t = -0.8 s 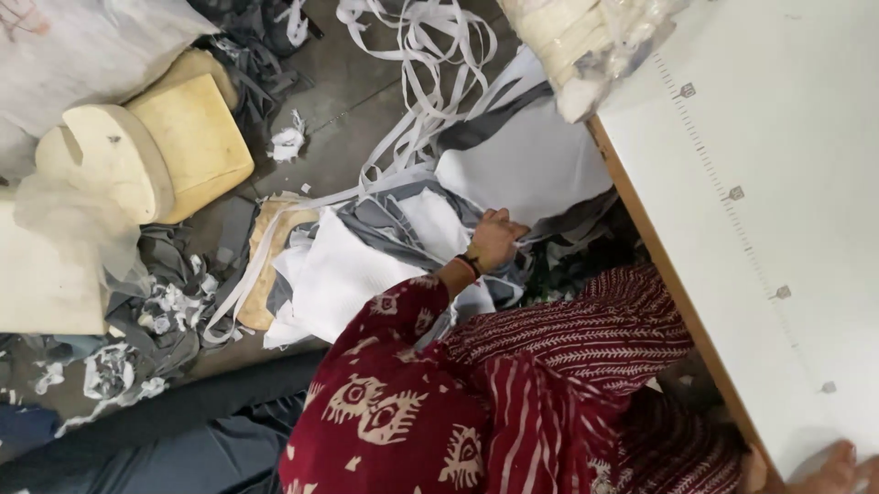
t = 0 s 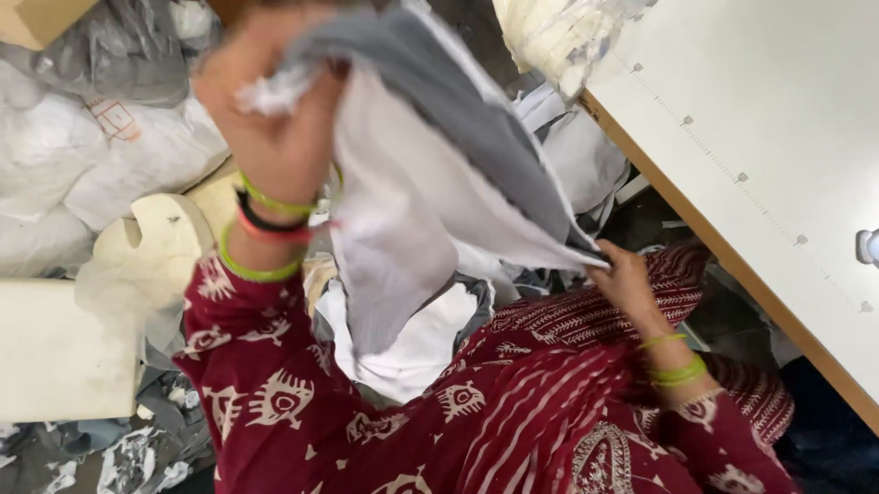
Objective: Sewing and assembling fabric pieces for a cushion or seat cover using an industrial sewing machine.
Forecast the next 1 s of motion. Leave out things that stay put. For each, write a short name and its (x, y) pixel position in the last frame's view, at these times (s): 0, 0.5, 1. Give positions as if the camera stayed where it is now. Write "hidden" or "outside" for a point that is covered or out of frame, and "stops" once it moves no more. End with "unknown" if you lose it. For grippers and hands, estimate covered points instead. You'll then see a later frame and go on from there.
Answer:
white and grey fabric cover piece: (433, 178) (592, 166) (867, 145)

